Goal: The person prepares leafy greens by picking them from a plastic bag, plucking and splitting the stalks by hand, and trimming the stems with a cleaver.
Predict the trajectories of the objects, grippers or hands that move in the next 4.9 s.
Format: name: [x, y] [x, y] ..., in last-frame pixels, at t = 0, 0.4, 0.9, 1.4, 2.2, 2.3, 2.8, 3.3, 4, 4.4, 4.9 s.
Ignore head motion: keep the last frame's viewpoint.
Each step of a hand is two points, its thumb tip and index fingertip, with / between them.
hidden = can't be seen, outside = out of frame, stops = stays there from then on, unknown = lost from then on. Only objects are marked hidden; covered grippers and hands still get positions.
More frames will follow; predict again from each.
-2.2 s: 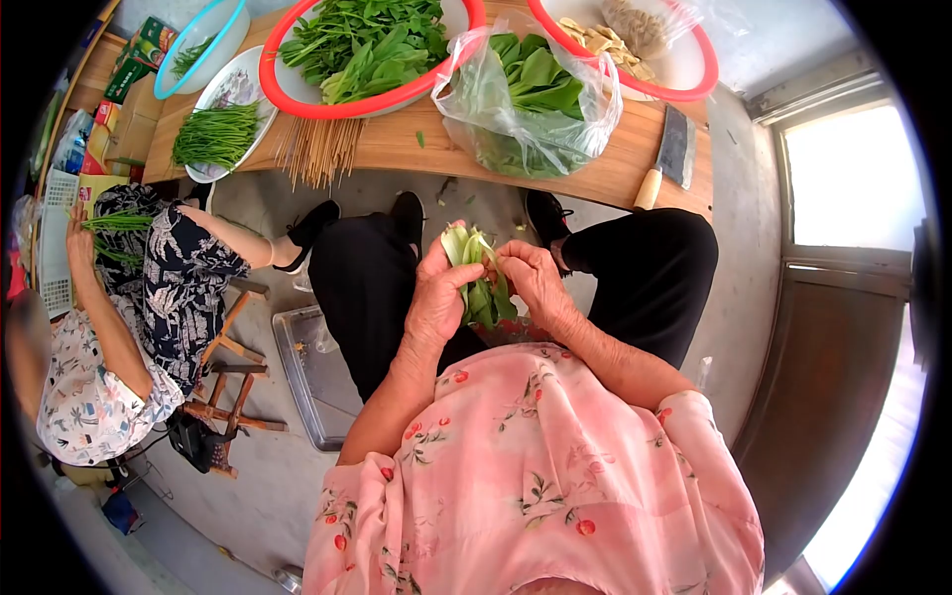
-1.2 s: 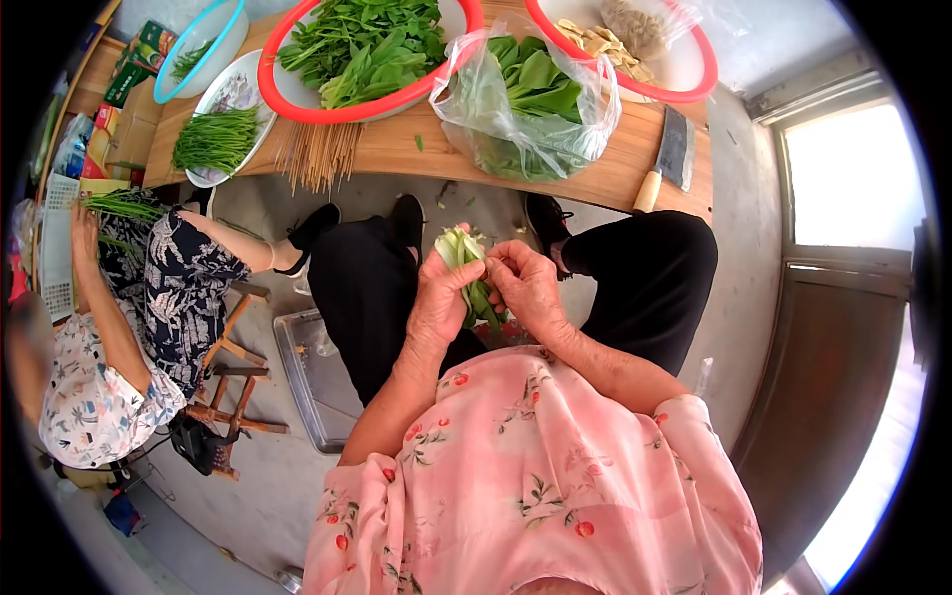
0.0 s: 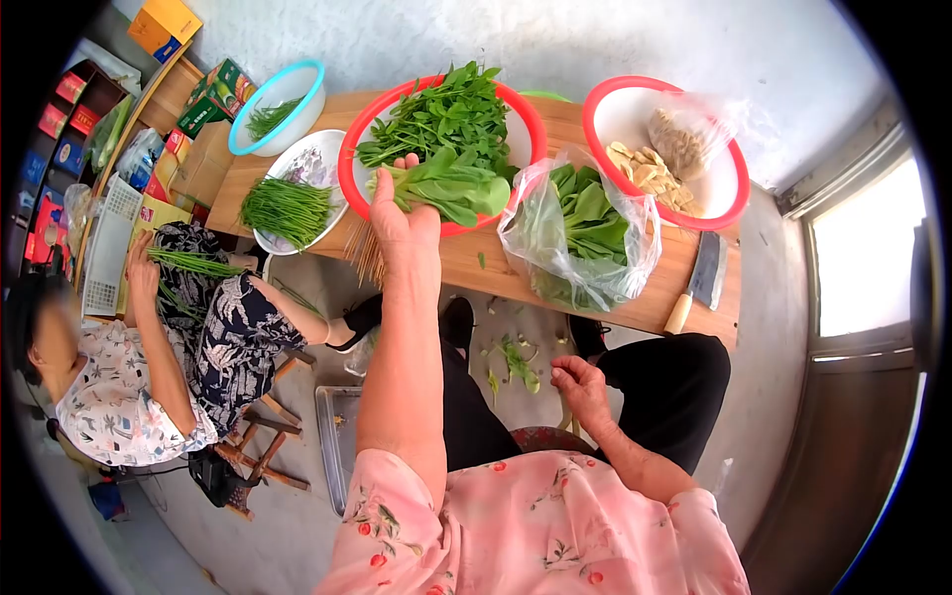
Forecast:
bok choy bunch: hidden hidden hidden hidden [571, 214] [560, 220] [536, 222] [524, 255] [522, 246] [489, 251] [514, 254]
left hand: [381, 170]/[396, 161] [400, 192]/[405, 192] [546, 261]/[564, 248] [521, 256]/[517, 259] [553, 185]/[550, 168] [548, 186]/[544, 165] [534, 202]/[522, 178] [527, 244]/[525, 229] [504, 211]/[517, 207] [494, 239]/[490, 229] [500, 210]/[521, 224]
right hand: [554, 372]/[554, 365] [555, 364]/[553, 356] [550, 317]/[548, 300] [569, 230]/[567, 229] [575, 194]/[567, 180] [554, 204]/[548, 190] [533, 189]/[533, 177] [535, 234]/[529, 222] [531, 202]/[524, 210] [501, 226]/[504, 218] [537, 189]/[521, 197]

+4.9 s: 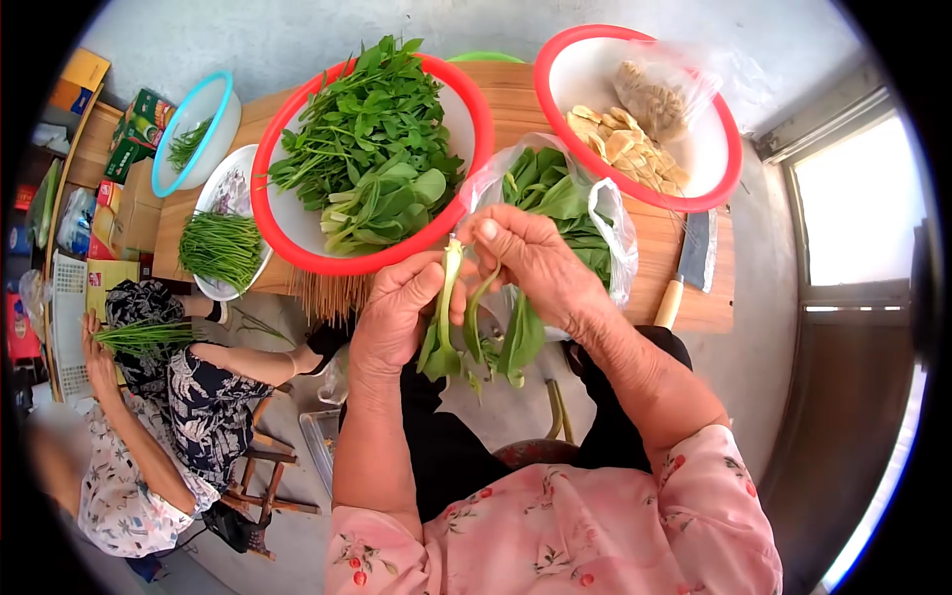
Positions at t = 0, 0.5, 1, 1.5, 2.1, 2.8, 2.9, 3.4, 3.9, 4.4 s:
bok choy bunch: [464, 317] [464, 314] [463, 325] [470, 311] [452, 302] [460, 301] [465, 306] [467, 305] [463, 295] [468, 297]
left hand: [435, 264]/[469, 267] [464, 277]/[459, 266] [441, 266]/[466, 282] [455, 255]/[452, 249] [437, 261]/[449, 262] [429, 239]/[449, 237] [440, 244]/[455, 244] [445, 251]/[454, 252] [444, 250]/[448, 243] [456, 269]/[452, 251]
right hand: [484, 221]/[464, 231] [458, 255]/[457, 258] [474, 236]/[470, 254] [459, 242]/[459, 248] [489, 225]/[487, 219] [462, 244]/[457, 243] [457, 249]/[457, 246] [464, 250]/[459, 248] [460, 246]/[452, 240] [462, 257]/[459, 252]

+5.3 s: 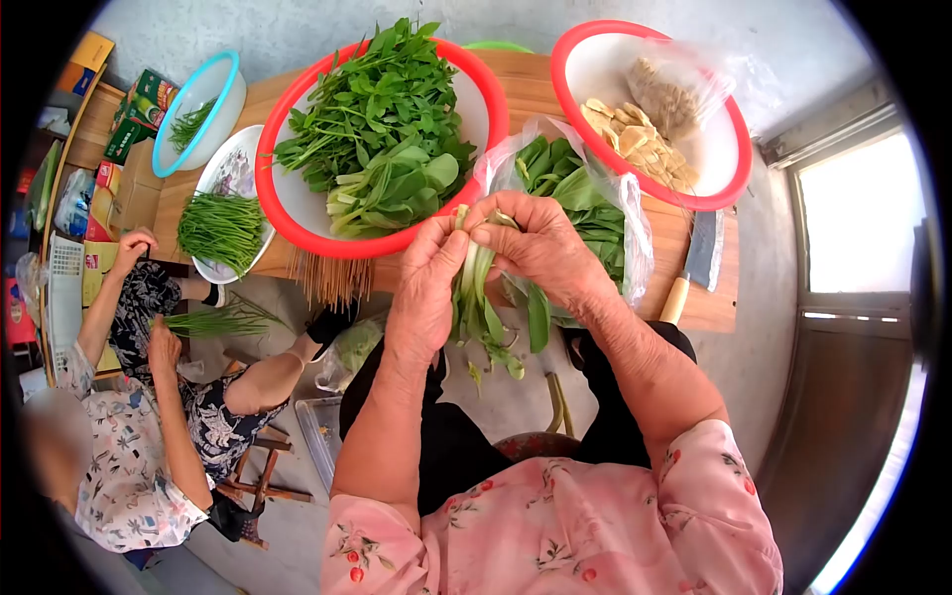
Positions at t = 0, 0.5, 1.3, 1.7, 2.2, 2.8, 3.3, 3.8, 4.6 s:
bok choy bunch: [479, 286] [487, 281] [517, 336] [524, 397] [492, 453] [503, 459] [507, 459] [508, 513] [505, 476]
cleaver with wooden handle: [699, 260] [699, 260] [699, 260] [699, 260] [708, 256] [715, 254] [757, 287] [482, 487] [572, 352]
left hand: [455, 228]/[473, 220] [469, 224]/[474, 198] [493, 254]/[520, 242] [538, 347]/[535, 299] [507, 403]/[508, 402] [508, 422]/[514, 410] [514, 425]/[519, 418] [457, 469]/[483, 428] [512, 454]/[518, 439]
right hand: [474, 232]/[468, 230] [485, 210]/[477, 196] [517, 253]/[506, 228] [535, 339]/[525, 337] [693, 281]/[700, 273] [705, 299]/[719, 283] [701, 391]/[710, 372] [562, 481]/[550, 466] [583, 422]/[583, 408]

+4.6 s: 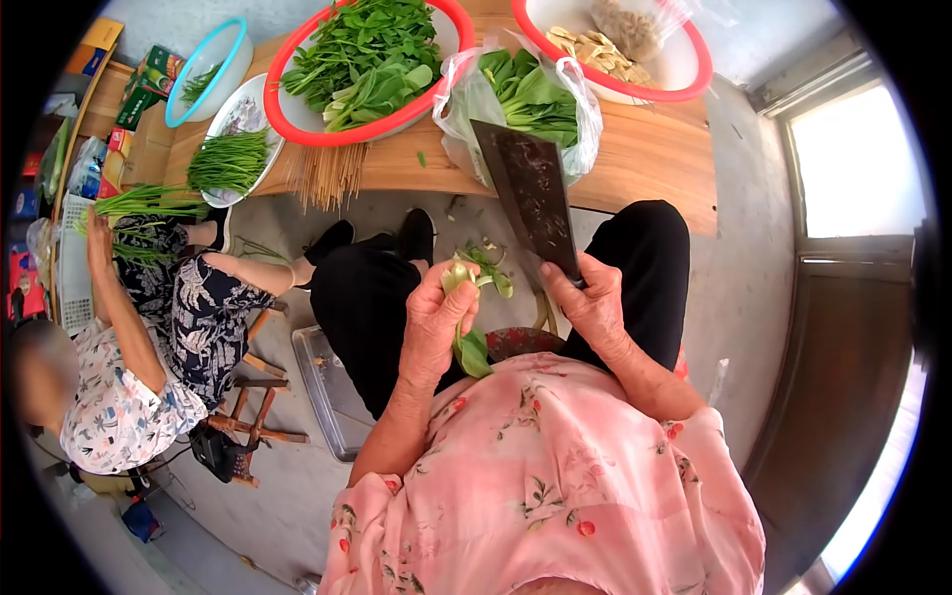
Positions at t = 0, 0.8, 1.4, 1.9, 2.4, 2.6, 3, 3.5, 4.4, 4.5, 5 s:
bok choy bunch: [466, 315] [475, 341] [447, 296] [378, 158] [371, 92] stops
cleaver with wooden handle: [533, 204] [475, 259] [688, 141] [731, 210] [702, 192] [695, 183] [690, 170] [683, 164] stops
left hand: [470, 283]/[478, 275] [506, 325]/[482, 266] [444, 264]/[435, 239] [314, 130]/[322, 132] [298, 107]/[329, 98] [308, 106]/[322, 112] [299, 114]/[308, 113] [481, 114]/[448, 87] [440, 130]/[443, 83] [429, 128]/[434, 81] [437, 125]/[434, 74]
right hand: [547, 267]/[547, 255] [537, 295]/[531, 269] [652, 233]/[656, 208] [703, 231]/[717, 218] [672, 223]/[697, 205] [661, 216]/[685, 195] [657, 194]/[678, 182] [523, 131]/[524, 131] [530, 138]/[521, 137] [551, 116]/[536, 104] [545, 97]/[536, 93]

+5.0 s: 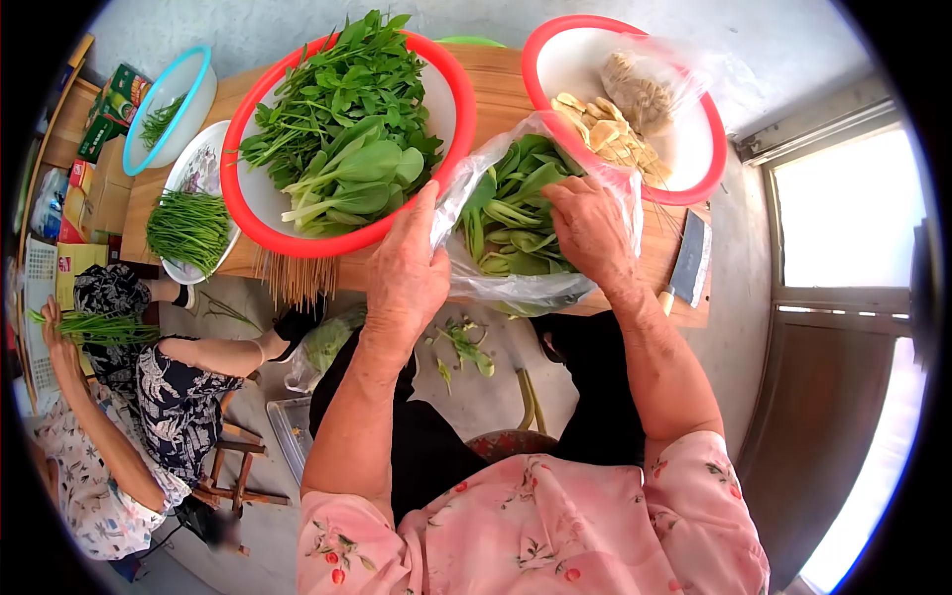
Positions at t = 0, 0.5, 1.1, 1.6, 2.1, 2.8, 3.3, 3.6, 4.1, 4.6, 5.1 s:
bok choy bunch: hidden [530, 176] [452, 233] [458, 236] [432, 258] [439, 256] [433, 257] [444, 259] [430, 261] [439, 266] [451, 242]
left hand: [433, 249]/[431, 182] [444, 211]/[426, 161] [413, 189]/[421, 169] [461, 205]/[454, 173] [437, 204]/[449, 192] [433, 212]/[441, 195] [430, 200]/[440, 201] [441, 210]/[440, 194] [432, 229]/[437, 216] [428, 203]/[431, 194] [428, 222]/[429, 205]
right hand: [559, 208]/[548, 202] [538, 184]/[544, 156] [453, 186]/[450, 167] [459, 190]/[452, 177] [466, 190]/[456, 190] [460, 205]/[455, 189] [454, 195]/[440, 196] [452, 194]/[443, 201] [459, 214]/[458, 227] [443, 211]/[439, 204] [454, 214]/[448, 209]

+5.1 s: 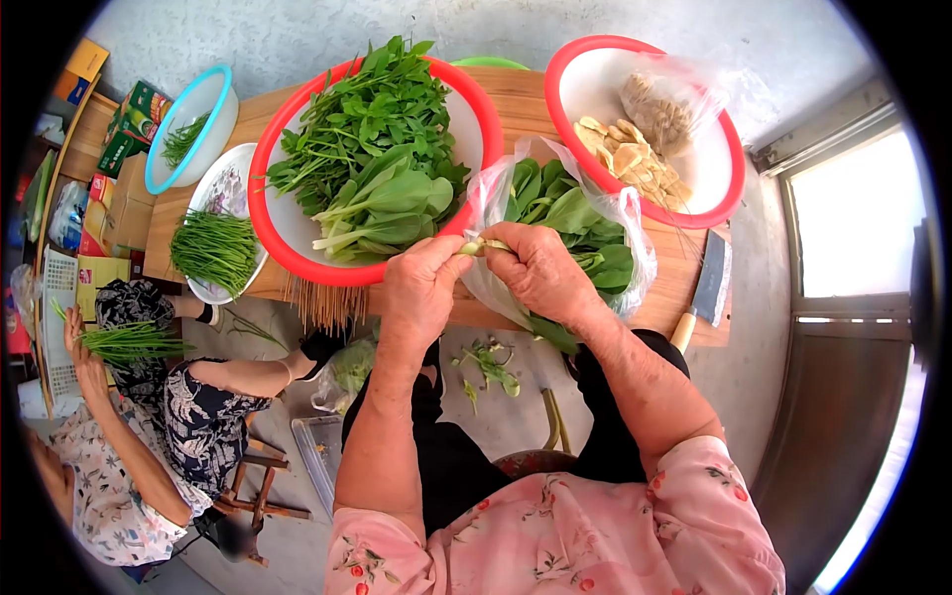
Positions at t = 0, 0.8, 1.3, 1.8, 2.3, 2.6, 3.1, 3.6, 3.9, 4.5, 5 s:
bok choy bunch: [483, 275] [489, 297] [488, 293] [499, 275] [499, 279] [481, 279] [363, 216] [387, 203] stops
bok choy bunch: hidden hidden hidden hidden hidden hidden hidden hidden hidden [578, 244] [527, 247]
left hand: [461, 255]/[462, 239] [463, 243]/[470, 236] [473, 242]/[476, 240] [469, 260]/[483, 267] [491, 237]/[498, 204] [491, 237]/[496, 211] [332, 213]/[310, 209] [392, 220]/[382, 201] [403, 238]/[394, 236] [464, 221]/[456, 198] [500, 210]/[502, 200]
right hand: [487, 249]/[480, 243] [481, 243]/[479, 254] [483, 256]/[476, 237] [508, 227]/[503, 218] [491, 211]/[472, 212] [473, 215]/[461, 183] [505, 207]/[492, 196] [577, 193]/[568, 194] [564, 237]/[559, 229] [582, 242]/[569, 219] [531, 246]/[527, 215]

